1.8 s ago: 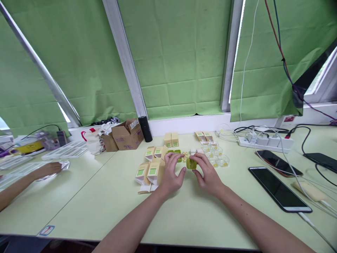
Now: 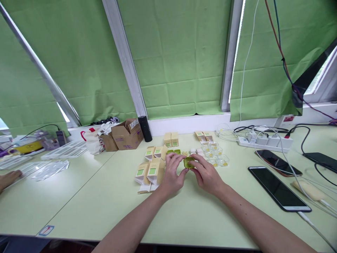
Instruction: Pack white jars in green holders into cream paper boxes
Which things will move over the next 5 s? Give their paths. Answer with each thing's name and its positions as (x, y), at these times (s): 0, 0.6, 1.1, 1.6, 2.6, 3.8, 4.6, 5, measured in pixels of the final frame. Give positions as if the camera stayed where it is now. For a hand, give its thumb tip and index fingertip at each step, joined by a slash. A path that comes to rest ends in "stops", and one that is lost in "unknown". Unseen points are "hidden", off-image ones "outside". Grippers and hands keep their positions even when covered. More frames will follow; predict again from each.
green holder with gold ring: (189, 163) (189, 162) (188, 162) (192, 159) (188, 162) (182, 158) (182, 157) (180, 155)
small white jar: hidden hidden hidden hidden (195, 160) (193, 159) (194, 152) (195, 154)
left hand: (187, 168)/(187, 158) (187, 167)/(187, 158) (187, 167)/(187, 157) (185, 166)/(186, 155) (187, 167)/(187, 157) (187, 164)/(181, 153) (185, 162)/(179, 153) (184, 160)/(178, 150)
right hand: (194, 168)/(187, 163) (195, 168)/(186, 165) (194, 168)/(186, 163) (196, 159)/(195, 162) (199, 157)/(197, 160) (197, 161)/(195, 160) (197, 151)/(195, 153) (196, 156)/(197, 154)

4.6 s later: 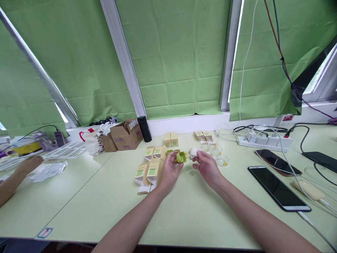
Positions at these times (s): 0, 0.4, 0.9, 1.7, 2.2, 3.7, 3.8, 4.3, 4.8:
green holder with gold ring: (181, 157) (180, 155) (182, 152) (183, 159) (185, 160) (188, 162) (188, 162) (187, 161) (184, 157)
small white jar: (193, 153) (194, 154) (197, 155) (194, 157) (192, 159) (192, 161) (192, 161) (192, 161) (188, 160)
left hand: (185, 162)/(178, 153) (183, 160)/(177, 151) (185, 158)/(181, 148) (187, 164)/(182, 154) (188, 166)/(185, 155) (190, 169)/(187, 157) (190, 168)/(187, 157) (190, 166)/(187, 152) (186, 161)/(182, 151)
right hand: (197, 151)/(195, 154) (195, 156)/(196, 154) (195, 158)/(197, 153) (194, 159)/(193, 154) (192, 159)/(191, 156) (191, 160)/(190, 161) (191, 160)/(190, 161) (190, 160)/(189, 157) (188, 164)/(189, 158)

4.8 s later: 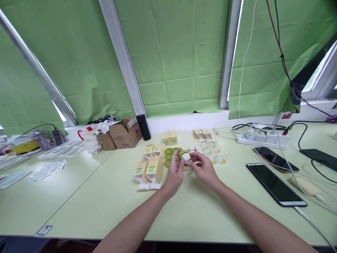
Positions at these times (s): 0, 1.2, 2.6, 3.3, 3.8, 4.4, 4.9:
left hand: (184, 159)/(181, 149) (188, 159)/(187, 154) (189, 161)/(187, 155) (190, 161)/(186, 151) (183, 157)/(180, 151) (184, 164)/(191, 154) (187, 163)/(187, 153)
right hand: (186, 161)/(188, 156) (191, 163)/(184, 156) (191, 165)/(184, 158) (191, 163)/(187, 154) (190, 158)/(192, 151) (191, 155)/(189, 155) (193, 155)/(190, 159)

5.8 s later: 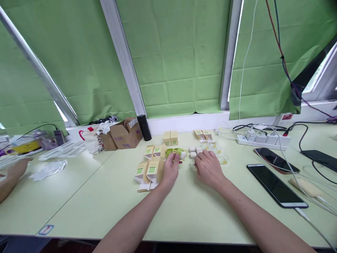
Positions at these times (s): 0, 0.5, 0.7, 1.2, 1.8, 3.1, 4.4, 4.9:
green holder with gold ring: (178, 153) (178, 152) (178, 152) (176, 152) (176, 151) (182, 155) (185, 158) (186, 159)
clear plastic cover: (194, 165) (188, 173) (189, 172) (189, 168) (187, 160) (190, 159) (188, 163) (188, 163)
left hand: (179, 153)/(182, 156) (179, 153)/(180, 157) (178, 153)/(180, 157) (178, 152)/(179, 157) (175, 151)/(179, 156) (181, 155)/(183, 156) (187, 159)/(185, 153) (186, 158)/(184, 153)
right hand: (198, 164)/(197, 164) (189, 178)/(189, 176) (192, 176)/(186, 163) (189, 174)/(190, 165) (189, 161)/(190, 158) (193, 163)/(191, 153) (187, 165)/(189, 155) (187, 165)/(189, 155)

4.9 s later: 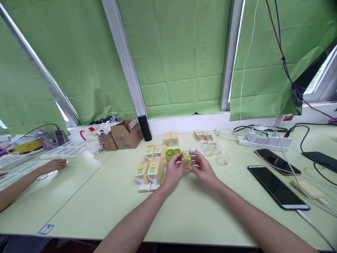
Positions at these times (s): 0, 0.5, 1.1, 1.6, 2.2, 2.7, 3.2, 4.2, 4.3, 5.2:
green holder with gold ring: (186, 160) (189, 158) (190, 157) (193, 154) (195, 153) (192, 157) (189, 159) (191, 168) stops
clear plastic cover: (189, 164) (189, 162) (190, 161) (193, 156) (195, 155) (193, 158) (191, 160) (191, 172) stops
left hand: (187, 159)/(184, 154) (190, 162)/(186, 155) (189, 161)/(185, 154) (185, 158)/(184, 154) (186, 159)/(185, 156) (188, 161)/(184, 152) (192, 165)/(186, 152) (192, 175)/(193, 164) (192, 176)/(193, 165) (190, 167)/(190, 160)
right hand: (188, 166)/(190, 156) (190, 163)/(191, 153) (191, 161)/(190, 154) (199, 155)/(194, 150) (200, 154)/(197, 150) (195, 159)/(197, 149) (190, 165)/(196, 149) (201, 156)/(202, 150) (202, 155)/(201, 151) (199, 141)/(199, 142)

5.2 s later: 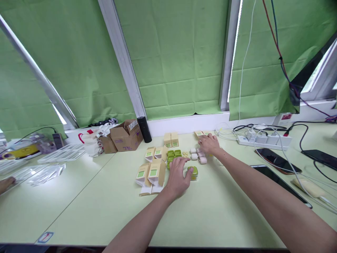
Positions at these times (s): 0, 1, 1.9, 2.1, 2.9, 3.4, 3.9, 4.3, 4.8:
cream paper box: (200, 135) (193, 131) (181, 150) (179, 149) (194, 164) (194, 166) (191, 166) (182, 151) (188, 154)
left hand: (192, 168)/(191, 162) (187, 163)/(189, 162) (179, 154)/(181, 151) (180, 156)/(179, 149) (184, 164)/(189, 160) (183, 167)/(192, 166) (194, 170)/(188, 159) (187, 161)/(180, 151) (184, 156)/(179, 148)
right hand: (200, 141)/(200, 142) (195, 138)/(191, 136) (196, 172)/(185, 167) (203, 164)/(197, 162) (206, 159)/(201, 154) (205, 159)/(200, 155) (204, 160)/(199, 155) (204, 160)/(199, 154) (203, 163)/(196, 153)

